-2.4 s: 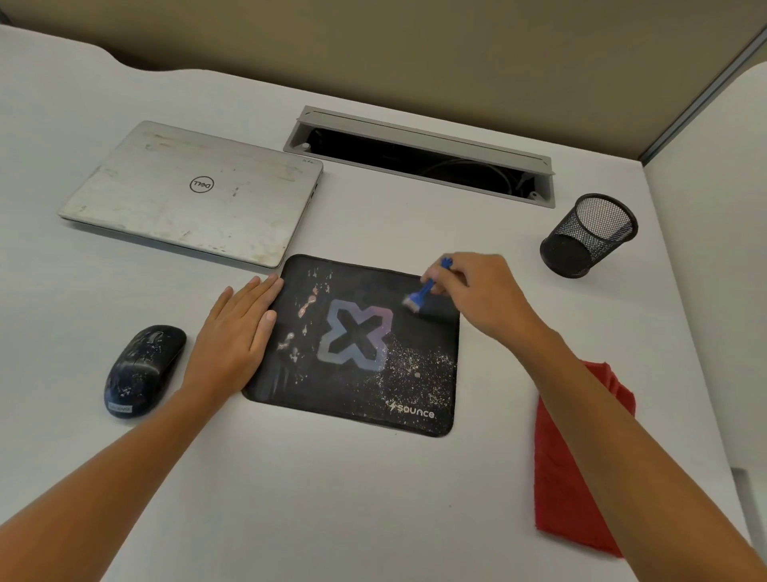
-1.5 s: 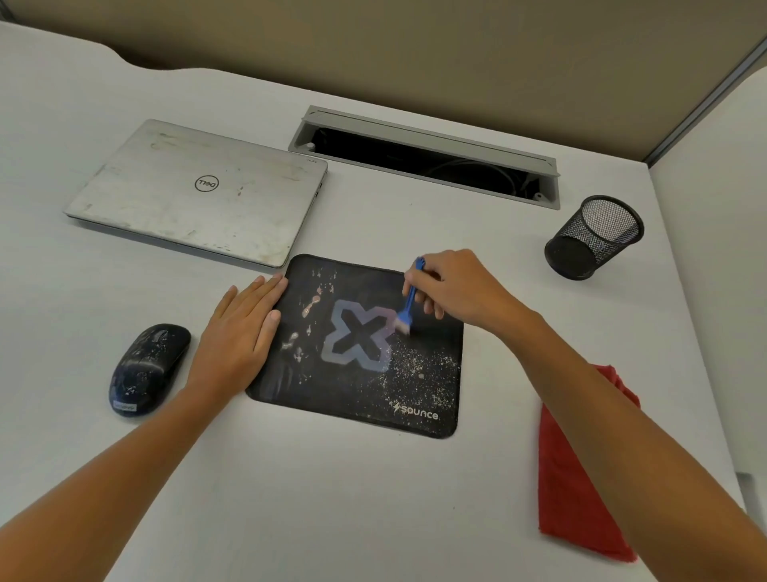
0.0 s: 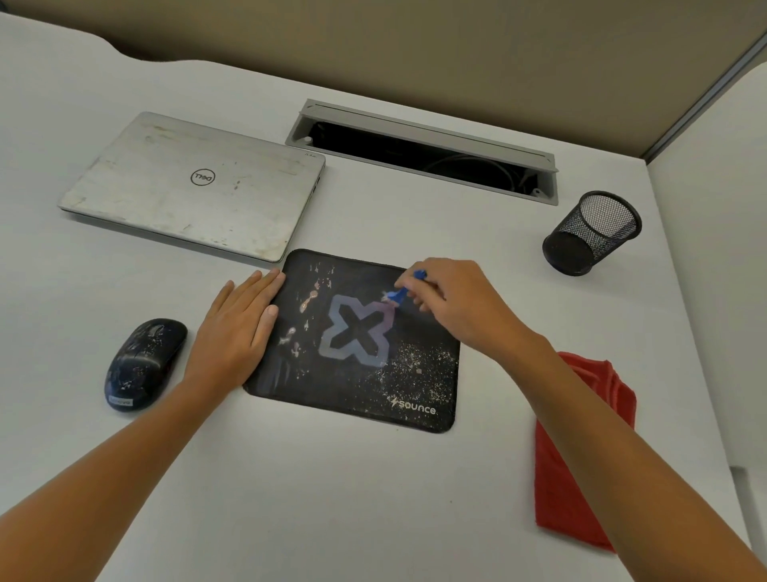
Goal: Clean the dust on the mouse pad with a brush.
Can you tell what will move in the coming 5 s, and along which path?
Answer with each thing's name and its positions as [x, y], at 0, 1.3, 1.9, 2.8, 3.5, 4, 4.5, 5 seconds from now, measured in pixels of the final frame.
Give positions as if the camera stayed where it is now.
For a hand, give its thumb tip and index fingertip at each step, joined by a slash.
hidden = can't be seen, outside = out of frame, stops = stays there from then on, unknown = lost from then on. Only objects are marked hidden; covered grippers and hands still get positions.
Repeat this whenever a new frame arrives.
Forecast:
small blue brush: [405, 288] [426, 338] [461, 310] [470, 321] [432, 330] [472, 287] [463, 352] [445, 335]
right hand: [402, 287]/[399, 301] [424, 324]/[420, 339] [465, 301]/[458, 315] [484, 301]/[468, 314] [438, 311]/[426, 327] [474, 284]/[462, 295] [463, 333]/[457, 350] [447, 331]/[435, 336]

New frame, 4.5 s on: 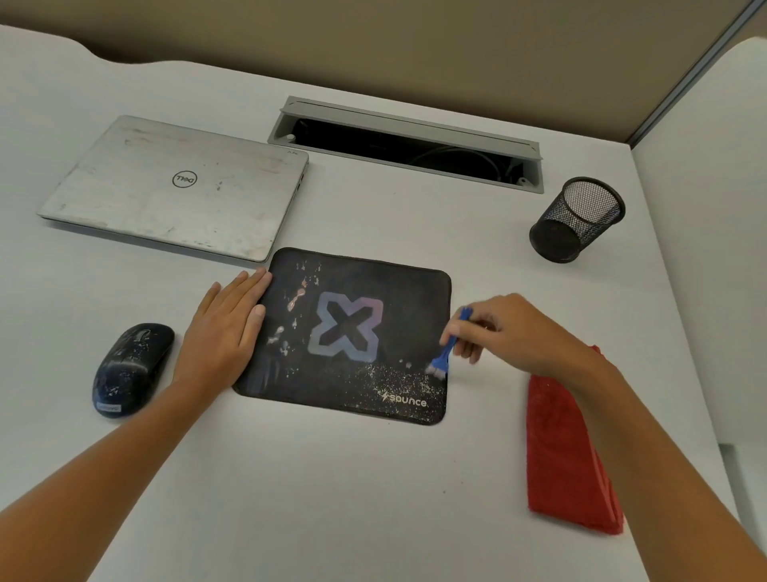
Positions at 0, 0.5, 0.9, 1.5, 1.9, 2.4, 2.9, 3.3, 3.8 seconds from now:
small blue brush: [451, 343] [431, 327] [393, 349] [348, 372] [423, 398] [433, 405] [451, 405] [454, 399] [445, 411]
right hand: [450, 324]/[445, 342] [433, 323]/[422, 328] [393, 351]/[386, 353] [346, 375]/[340, 363] [413, 384]/[415, 395] [438, 398]/[434, 408] [462, 381]/[458, 387] [470, 374]/[464, 385] [456, 388]/[446, 398]

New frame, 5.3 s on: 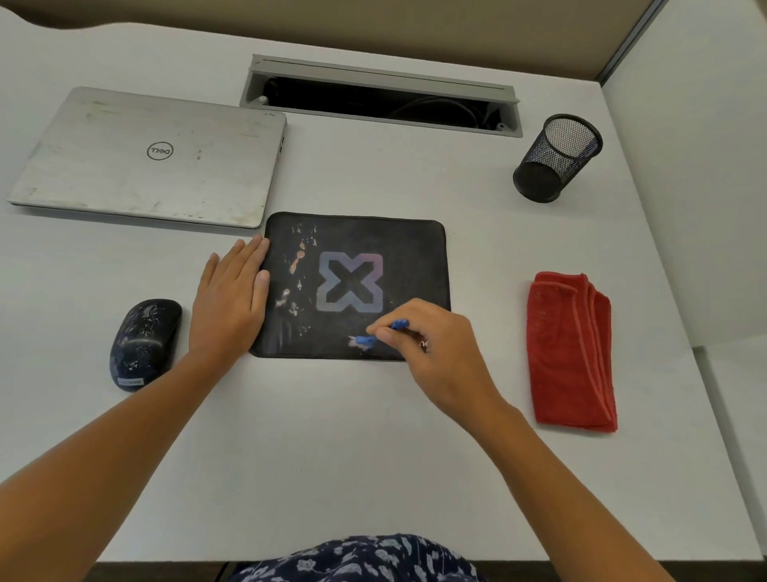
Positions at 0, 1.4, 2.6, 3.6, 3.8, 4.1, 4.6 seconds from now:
small blue brush: [378, 335] [467, 282] [455, 299] [427, 300] [411, 334] [410, 334] [389, 304]
right hand: [380, 327]/[373, 323] [462, 275]/[456, 286] [458, 292]/[453, 311] [433, 288]/[427, 294] [415, 309]/[411, 316] [413, 317]/[407, 322] [386, 308]/[381, 310]

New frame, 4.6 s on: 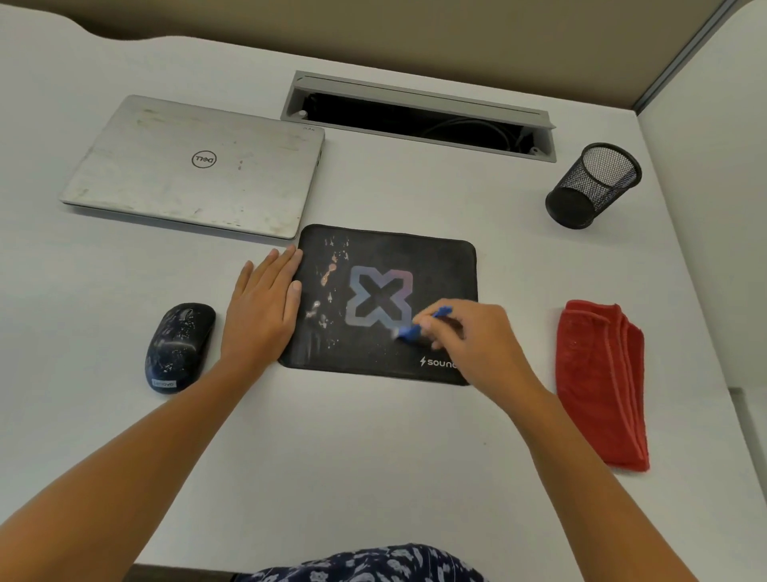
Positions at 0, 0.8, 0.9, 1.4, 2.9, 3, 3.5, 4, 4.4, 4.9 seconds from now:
small blue brush: [421, 324] [391, 312] [389, 324] [407, 314] [367, 344] [387, 345] [428, 363] [492, 377] [523, 374] [509, 364]
right hand: [418, 328]/[412, 329] [394, 304]/[391, 305] [388, 314]/[387, 316] [411, 305]/[411, 310] [366, 339]/[369, 344] [403, 342]/[402, 352] [429, 362]/[426, 362] [500, 373]/[498, 379] [519, 370]/[514, 374] [511, 363]/[505, 366]

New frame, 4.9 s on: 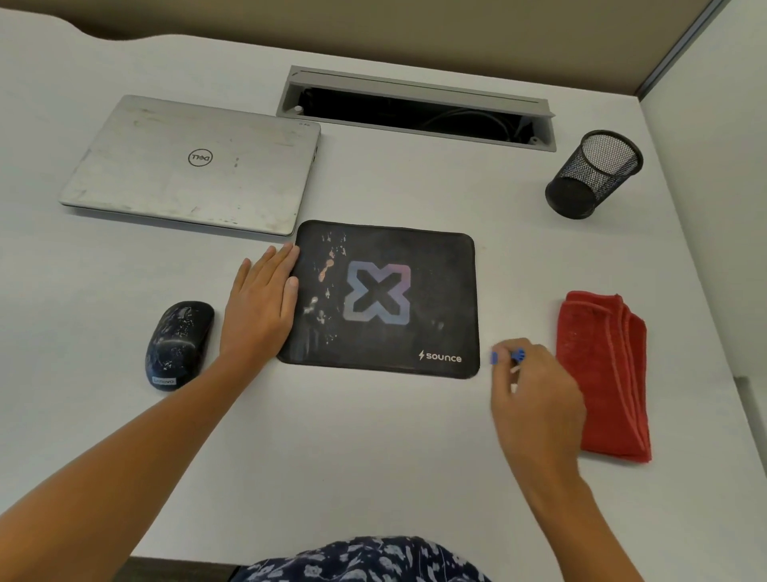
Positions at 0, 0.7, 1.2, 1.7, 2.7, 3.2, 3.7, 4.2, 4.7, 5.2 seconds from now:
small blue brush: [507, 356] [431, 353] [398, 344] [404, 347] [417, 336] [405, 303] [434, 288] [505, 265] [462, 276] [410, 256]
right hand: [509, 355]/[503, 359] [426, 355]/[421, 358] [398, 346]/[394, 338] [411, 350]/[399, 346] [412, 339]/[407, 335] [407, 301]/[404, 304] [465, 273]/[459, 277] [511, 268]/[505, 267] [461, 270]/[451, 270] [417, 244]/[407, 250]

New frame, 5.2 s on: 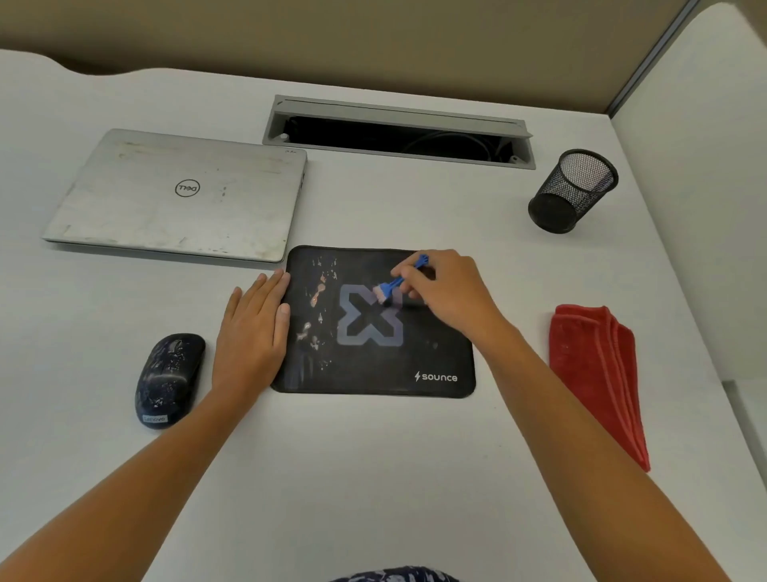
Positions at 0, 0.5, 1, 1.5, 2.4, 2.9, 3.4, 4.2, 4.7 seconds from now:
small blue brush: [400, 278] [432, 263] [476, 223] [412, 238] [456, 236] [479, 235] [484, 242] [375, 303] [372, 307]
right hand: [407, 267]/[398, 272] [457, 248]/[450, 249] [487, 228]/[481, 230] [407, 233]/[402, 234] [453, 229]/[457, 230] [478, 227]/[469, 231] [494, 228]/[489, 234] [378, 289]/[371, 305] [393, 281]/[385, 288]

